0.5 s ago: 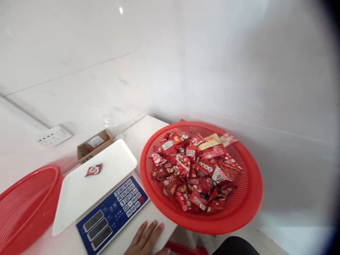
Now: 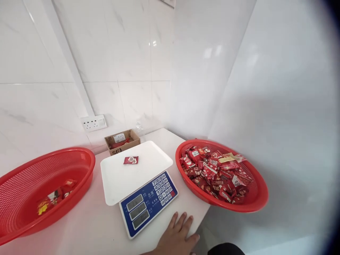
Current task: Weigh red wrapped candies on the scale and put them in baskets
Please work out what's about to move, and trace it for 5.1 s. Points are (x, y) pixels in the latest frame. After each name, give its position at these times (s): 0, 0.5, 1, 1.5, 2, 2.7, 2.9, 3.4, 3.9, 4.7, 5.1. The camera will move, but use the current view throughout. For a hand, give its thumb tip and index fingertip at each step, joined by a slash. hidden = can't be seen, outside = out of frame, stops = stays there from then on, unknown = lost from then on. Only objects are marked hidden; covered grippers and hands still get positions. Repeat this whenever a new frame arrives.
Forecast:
dark red candy packet with gold characters: hidden hidden hidden hidden hidden (162, 164) (141, 161) (130, 157) (134, 152) (137, 157) (137, 157)
red candy packet with white round emblem: hidden hidden hidden hidden hidden hidden hidden (120, 154) (131, 163) hidden hidden
left hand: outside/(198, 236) outside/(202, 247) (140, 174)/(144, 163) (138, 176)/(144, 160) (140, 186)/(149, 168) (145, 177)/(147, 153) (137, 162)/(144, 151) (127, 150)/(130, 149) (127, 150)/(137, 154) (129, 152)/(134, 160) (127, 152)/(130, 163)

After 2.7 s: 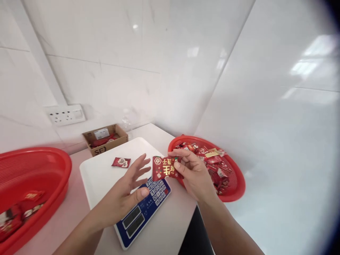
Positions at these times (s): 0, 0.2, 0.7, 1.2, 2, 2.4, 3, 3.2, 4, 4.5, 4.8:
dark red candy packet with gold characters: (165, 167) (141, 166) (124, 161) (129, 154) (133, 160) (133, 160) (129, 161) (131, 161) (134, 159) (134, 158) (138, 159)
red candy packet with white round emblem: hidden hidden (111, 157) (126, 168) hidden hidden (123, 174) (126, 172) (125, 150) stops
left hand: (146, 184)/(145, 155) (137, 168)/(142, 152) (122, 152)/(123, 150) (121, 153)/(131, 156) (124, 155)/(130, 164) (120, 154)/(123, 168) (116, 152)/(120, 166) (117, 153)/(123, 164) (129, 167)/(126, 155) (126, 162)/(130, 153) (127, 163)/(133, 154)
right hand: (174, 161)/(174, 153) (148, 163)/(147, 153) (124, 161)/(122, 152) (139, 146)/(140, 158) (141, 148)/(147, 161) (141, 149)/(144, 163) (130, 173)/(135, 142) (132, 169)/(136, 147) (137, 164)/(138, 158) (137, 162)/(136, 151) (135, 168)/(135, 152)

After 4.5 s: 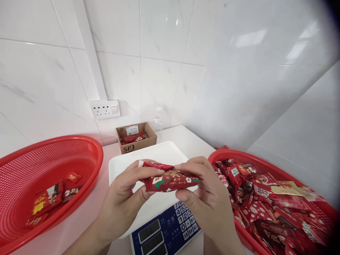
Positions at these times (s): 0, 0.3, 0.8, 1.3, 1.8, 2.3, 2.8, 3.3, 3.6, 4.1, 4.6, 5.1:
dark red candy packet with gold characters: (171, 181) (177, 188) (177, 188) (177, 185) (179, 186) (176, 187) (171, 187) (169, 187) (168, 187) (166, 189) (164, 192) (168, 188)
red candy packet with white round emblem: (157, 166) (160, 169) (161, 169) (153, 169) (150, 169) (156, 170) (151, 171) (154, 171) (159, 174) (159, 177) (155, 174) hidden
left hand: (157, 183)/(165, 173) (160, 186)/(171, 176) (164, 191)/(171, 175) (163, 188)/(174, 185) (162, 186)/(167, 198) (166, 191)/(170, 184) (156, 185)/(162, 184) (158, 185)/(161, 182) (166, 194)/(170, 183) (158, 191)/(165, 188) (154, 179)/(161, 186) (156, 175)/(156, 193)
right hand: (175, 191)/(174, 170) (173, 201)/(175, 176) (171, 194)/(177, 184) (186, 186)/(179, 174) (171, 188)/(171, 175) (173, 189)/(172, 186) (170, 185)/(169, 181) (176, 180)/(175, 185) (167, 188)/(166, 184) (172, 190)/(168, 187) (173, 184)/(168, 186) (180, 173)/(176, 185)

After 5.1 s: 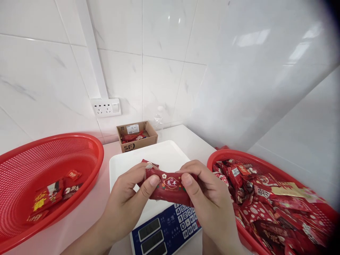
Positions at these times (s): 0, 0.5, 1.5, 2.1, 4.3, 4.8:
dark red candy packet with gold characters: (169, 187) (167, 190) (168, 171) (159, 166) stops
red candy packet with white round emblem: hidden hidden (157, 192) (140, 157) hidden hidden
left hand: (158, 173)/(158, 192) (152, 171)/(160, 187) (157, 171)/(169, 180) (138, 158)/(142, 154) unknown
right hand: (182, 172)/(177, 183) (186, 171)/(190, 194) (175, 176)/(176, 198) (173, 159)/(174, 168) (234, 174)/(233, 165) (239, 180)/(239, 173)

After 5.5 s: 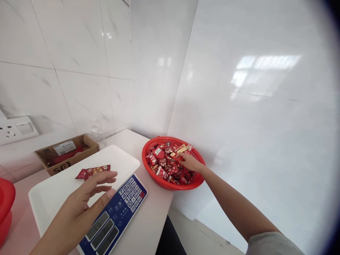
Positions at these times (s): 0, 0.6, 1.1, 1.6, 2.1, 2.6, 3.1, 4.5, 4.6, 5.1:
small orange-red candy: (180, 158) (184, 167) (188, 176) (188, 176) (188, 178) (191, 173) (175, 187) (105, 185) (106, 184) (112, 182)
small orange-red candy: hidden hidden hidden hidden (171, 158) (167, 165) (146, 190) (83, 192) (89, 194) (85, 200)
small dark red and black candy: hidden hidden hidden hidden hidden (177, 160) (158, 200) (93, 188) (98, 190) (116, 172)
left hand: (111, 190)/(114, 175) (175, 168)/(177, 165) (182, 167)/(181, 154) (181, 166)/(177, 163) (181, 157)/(178, 157) (174, 157)/(172, 155) (158, 189)/(156, 182) (86, 194)/(91, 175) (89, 195)/(95, 176) (87, 199)/(94, 184)
right hand: (175, 161)/(175, 159) (190, 171)/(186, 174) (196, 171)/(191, 174) (195, 172)/(191, 175) (195, 173)/(192, 176) (196, 171)/(191, 171) (181, 186)/(177, 185) (105, 184)/(101, 178) (103, 188)/(95, 182) (119, 176)/(113, 172)

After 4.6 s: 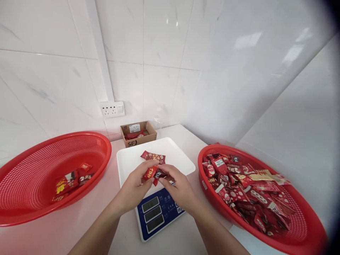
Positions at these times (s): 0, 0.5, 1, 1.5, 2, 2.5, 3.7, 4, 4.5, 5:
dark red candy packet with gold characters: (156, 158) (156, 158) (156, 159) (162, 155) stops
small dark red and black candy: (159, 175) (172, 164) stops
shiny red candy packet: hidden hidden hidden hidden hidden hidden hidden hidden (252, 176) (172, 187)
left hand: (152, 176)/(159, 162) (149, 177)/(154, 167) (146, 176)/(154, 177) (143, 174)/(150, 175) (148, 174)/(149, 168) (153, 178)/(153, 169) (152, 179)/(153, 170) (152, 180)/(154, 170) (151, 179)/(153, 170) (162, 186)/(162, 172)
right hand: (163, 176)/(157, 166) (175, 170)/(170, 163) (162, 166)/(156, 160) (166, 161)/(164, 152) (198, 178)/(191, 164) (247, 205)/(230, 188) (230, 181)/(228, 176) (229, 179)/(229, 175) (246, 166)/(249, 172) (174, 180)/(173, 183)

